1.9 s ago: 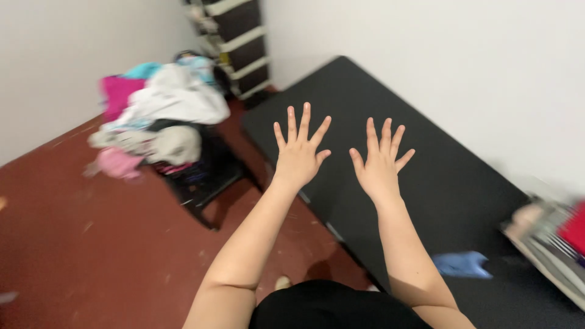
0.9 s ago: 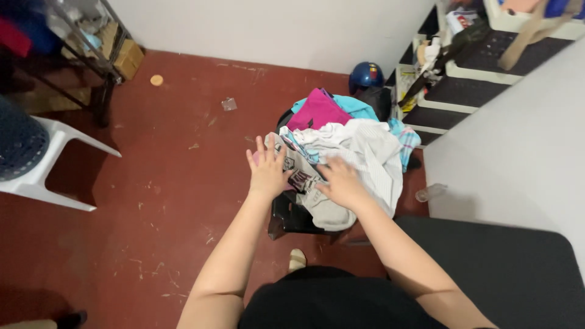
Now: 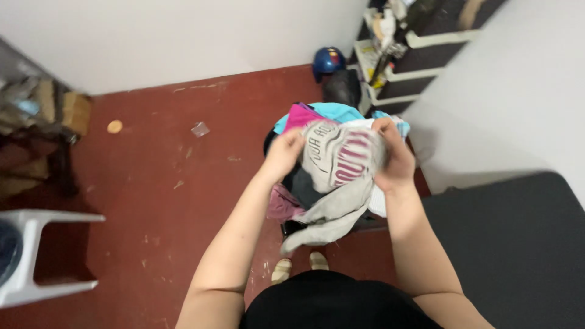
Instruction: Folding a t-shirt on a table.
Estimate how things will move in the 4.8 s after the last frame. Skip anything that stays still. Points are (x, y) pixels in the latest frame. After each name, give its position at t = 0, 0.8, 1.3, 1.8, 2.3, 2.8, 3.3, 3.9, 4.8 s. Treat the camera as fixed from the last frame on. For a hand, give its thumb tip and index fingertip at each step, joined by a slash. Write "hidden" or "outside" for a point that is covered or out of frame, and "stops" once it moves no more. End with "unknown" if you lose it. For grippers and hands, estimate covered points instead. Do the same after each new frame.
gray printed t-shirt with dark sleeves: (331, 174) (494, 205) outside outside outside outside outside outside outside
left hand: (305, 137)/(308, 140) (470, 155)/(470, 143) outside outside outside/(572, 163) outside outside (487, 180)/(480, 170) outside
right hand: (385, 125)/(376, 127) (552, 192)/(548, 182) outside outside outside (558, 252)/outside outside (554, 293)/(577, 288) outside

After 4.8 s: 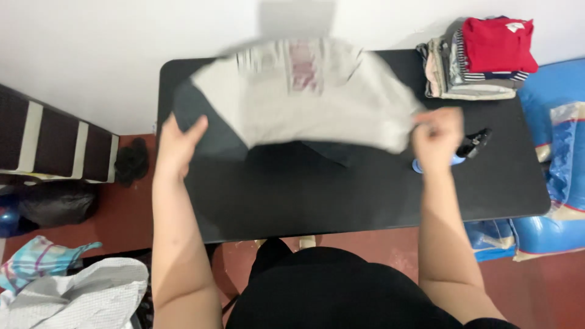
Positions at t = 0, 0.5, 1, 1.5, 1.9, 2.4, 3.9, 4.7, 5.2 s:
gray printed t-shirt with dark sleeves: (302, 96) (291, 126) (281, 142) (281, 142) (281, 142) (284, 156) (255, 145) (260, 149) (263, 143)
blue spray bottle with black trigger: (450, 156) (450, 156) (450, 156) (295, 190) (293, 193) (292, 208) (286, 190) (316, 190) (310, 175)
left hand: (204, 119)/(195, 104) (227, 158)/(212, 148) (218, 174)/(208, 167) (227, 194)/(223, 186) (225, 197)/(216, 184) (230, 202)/(214, 193) (231, 164)/(222, 172) (218, 160)/(205, 151) (228, 143)/(222, 144)
right hand: (429, 129)/(417, 123) (424, 134)/(474, 138) (386, 137)/(397, 114) (260, 177)/(264, 161) (258, 181)/(248, 154) (255, 200)/(240, 168) (266, 194)/(262, 179) (284, 179)/(283, 162) (286, 174)/(283, 148)

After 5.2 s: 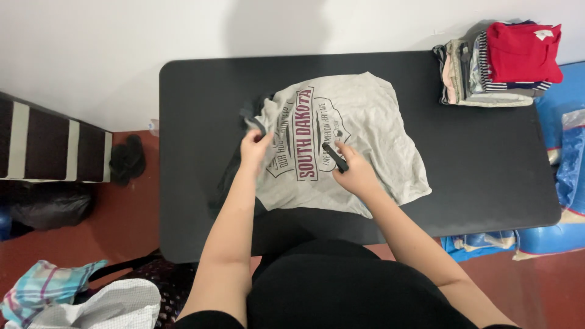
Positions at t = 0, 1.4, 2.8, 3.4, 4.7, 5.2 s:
gray printed t-shirt with dark sleeves: (329, 142) (323, 183) (300, 133) (351, 129) (339, 134) (329, 156)
blue spray bottle with black trigger: (346, 172) (370, 189) (387, 184) (423, 193) (356, 151) (383, 172)
left hand: (272, 135)/(264, 135) (294, 167)/(296, 171) (256, 72)/(247, 58) (274, 150)/(253, 157) (273, 123)/(262, 109) (255, 156)/(257, 159)
right hand: (337, 173)/(335, 145) (355, 175)/(357, 142) (367, 164)/(369, 138) (407, 172)/(405, 148) (336, 147)/(324, 111) (340, 169)/(326, 158)

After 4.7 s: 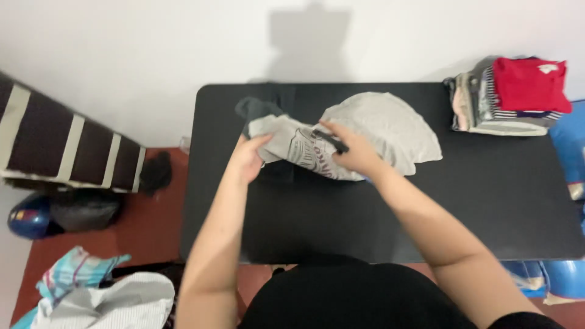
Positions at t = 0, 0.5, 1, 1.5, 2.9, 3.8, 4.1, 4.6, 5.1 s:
gray printed t-shirt with dark sleeves: (334, 142) (327, 165) (312, 192) (301, 141) (283, 165) (288, 163) (288, 168) (300, 180) (296, 142)
blue spray bottle with black trigger: (352, 160) (384, 185) (360, 189) (446, 139) (351, 195) (420, 174) (428, 179) (427, 185) (427, 185)
left hand: (274, 132)/(265, 120) (256, 162)/(258, 166) (279, 137)/(295, 151) (206, 55)/(229, 42) (229, 172)/(235, 171) (266, 169)/(270, 175) (261, 166)/(246, 160) (291, 163)/(289, 161) (190, 126)/(209, 138)
right hand: (333, 156)/(322, 121) (342, 181)/(328, 170) (332, 177)/(324, 147) (455, 112)/(478, 89) (327, 182)/(316, 160) (425, 153)/(443, 156) (411, 170)/(444, 171) (311, 183)/(310, 154) (424, 129)/(423, 146)

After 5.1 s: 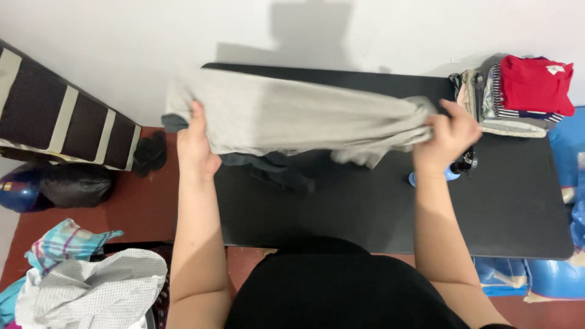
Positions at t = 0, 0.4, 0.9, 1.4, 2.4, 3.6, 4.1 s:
gray printed t-shirt with dark sleeves: (302, 119) (288, 121) (305, 135) (301, 121) (294, 145) (279, 147) (305, 160)
blue spray bottle with black trigger: (442, 172) (442, 172) (442, 172) (442, 172) (472, 159) (498, 164) (498, 164)
left hand: (194, 95)/(212, 111) (237, 143)/(242, 152) (288, 156)/(290, 142) (229, 105)/(226, 99) (298, 179)/(282, 174) (217, 105)/(227, 109) (260, 180)/(244, 184)
right hand: (433, 113)/(430, 131) (372, 192)/(371, 183) (322, 158)/(316, 137) (396, 110)/(390, 96) (483, 149)/(506, 145) (370, 161)/(370, 156) (364, 192)/(371, 181)

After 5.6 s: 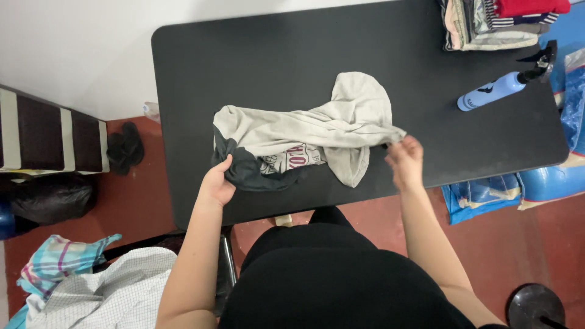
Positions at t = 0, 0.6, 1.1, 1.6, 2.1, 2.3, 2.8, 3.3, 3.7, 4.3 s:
gray printed t-shirt with dark sleeves: (306, 135) (296, 139) (319, 88) (313, 18) (303, 87) (302, 91) (310, 114) (311, 121) (310, 122) (310, 130)
left hand: (230, 151)/(237, 149) (201, 146)/(214, 147) (196, 2)/(230, 12) (163, 31)/(177, 32) (225, 160)/(212, 159) (229, 152)/(217, 143) (216, 127)/(209, 123) (230, 125)/(228, 113) (203, 160)/(204, 147) (237, 64)/(212, 61)
right hand: (394, 144)/(405, 139) (347, 134)/(347, 134) (447, 22)/(457, 32) (503, 55)/(504, 63) (356, 161)/(356, 153) (360, 153)/(359, 145) (357, 180)/(355, 175) (403, 137)/(410, 140) (443, 142)/(444, 145) (389, 72)/(397, 53)

